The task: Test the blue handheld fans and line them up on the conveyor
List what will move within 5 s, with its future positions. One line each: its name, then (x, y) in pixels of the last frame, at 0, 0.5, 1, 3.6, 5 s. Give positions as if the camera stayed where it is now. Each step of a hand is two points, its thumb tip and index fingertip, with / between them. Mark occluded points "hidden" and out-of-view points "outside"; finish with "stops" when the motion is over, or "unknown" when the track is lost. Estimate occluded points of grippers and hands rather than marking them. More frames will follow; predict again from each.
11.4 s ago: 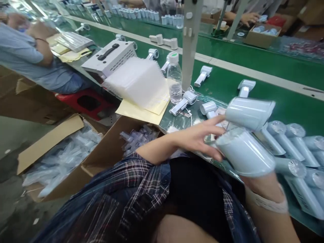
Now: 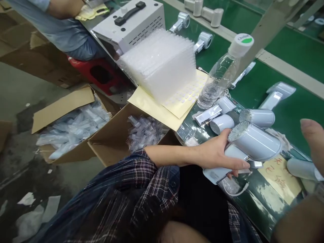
light blue handheld fan: (244, 150) (226, 139) (208, 119) (276, 163) hidden
white wiping cloth: (280, 140) (280, 140) (280, 140) (289, 176) hidden
clear plastic bottle with white cap: (223, 73) (221, 75) outside (225, 76) (225, 76)
left hand: (261, 187)/(240, 145) (224, 168)/(217, 130) (223, 132)/(215, 124) (273, 197)/(258, 154) unknown

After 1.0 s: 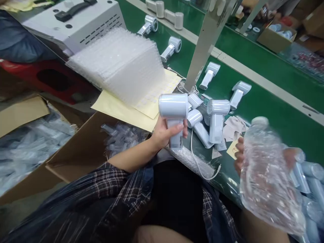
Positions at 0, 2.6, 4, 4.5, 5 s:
light blue handheld fan: (174, 116) (236, 144) hidden (238, 150) (229, 146)
white wiping cloth: (235, 128) (244, 153) hidden (248, 157) (248, 157)
clear plastic bottle with white cap: (268, 177) (183, 74) stops
left hand: (187, 126)/(183, 119) (235, 172)/(224, 140) unknown
right hand: (299, 149)/(240, 141) (244, 156)/(250, 140) unknown

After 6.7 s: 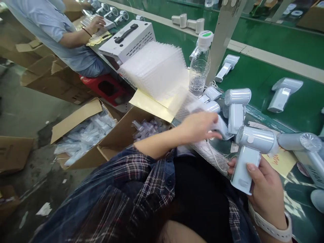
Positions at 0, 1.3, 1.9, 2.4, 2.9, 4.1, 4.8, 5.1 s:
light blue handheld fan: (252, 154) (225, 147) (229, 160) (157, 137) hidden hidden hidden hidden
light blue handheld fan: hidden hidden hidden outside (307, 105) (238, 108) (227, 110) (235, 116)
light blue handheld fan: hidden hidden hidden outside outside (266, 106) (259, 106) (269, 109)
bubble wrap bag: (187, 108) (201, 122) (228, 114) (158, 141) hidden hidden hidden hidden
white charging cable: (214, 155) (214, 155) (214, 155) (214, 155) (214, 155) (229, 157) (232, 159) (238, 159)
left hand: (215, 131)/(207, 122) (215, 127)/(219, 128) (218, 147)/(244, 150) (159, 103)/(162, 50) unknown
right hand: (244, 160)/(241, 156) (224, 166)/(228, 154) (237, 155)/(230, 163) outside (321, 87)/(323, 90) (227, 154)/(226, 161) (236, 150)/(232, 156) (241, 153)/(236, 163)

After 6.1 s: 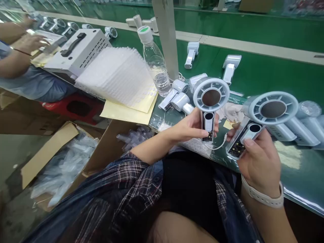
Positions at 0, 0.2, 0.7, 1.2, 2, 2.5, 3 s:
light blue handheld fan: (210, 106) (219, 110) (218, 112) (216, 113) (216, 109) (215, 110) (246, 112)
light blue handheld fan: (261, 122) (265, 123) (249, 124) (245, 127) (249, 125) (244, 130) (277, 134)
left hand: (212, 129)/(218, 112) (224, 143)/(221, 123) (219, 146)/(216, 120) (218, 141)/(215, 119) (220, 128)/(215, 114) (221, 120)/(210, 113) (233, 133)/(225, 115)
right hand: (242, 135)/(243, 125) (241, 141)/(242, 129) (233, 138)/(230, 129) (230, 141)/(229, 131) (237, 136)/(234, 128) (253, 130)/(233, 130) (274, 138)/(257, 129)

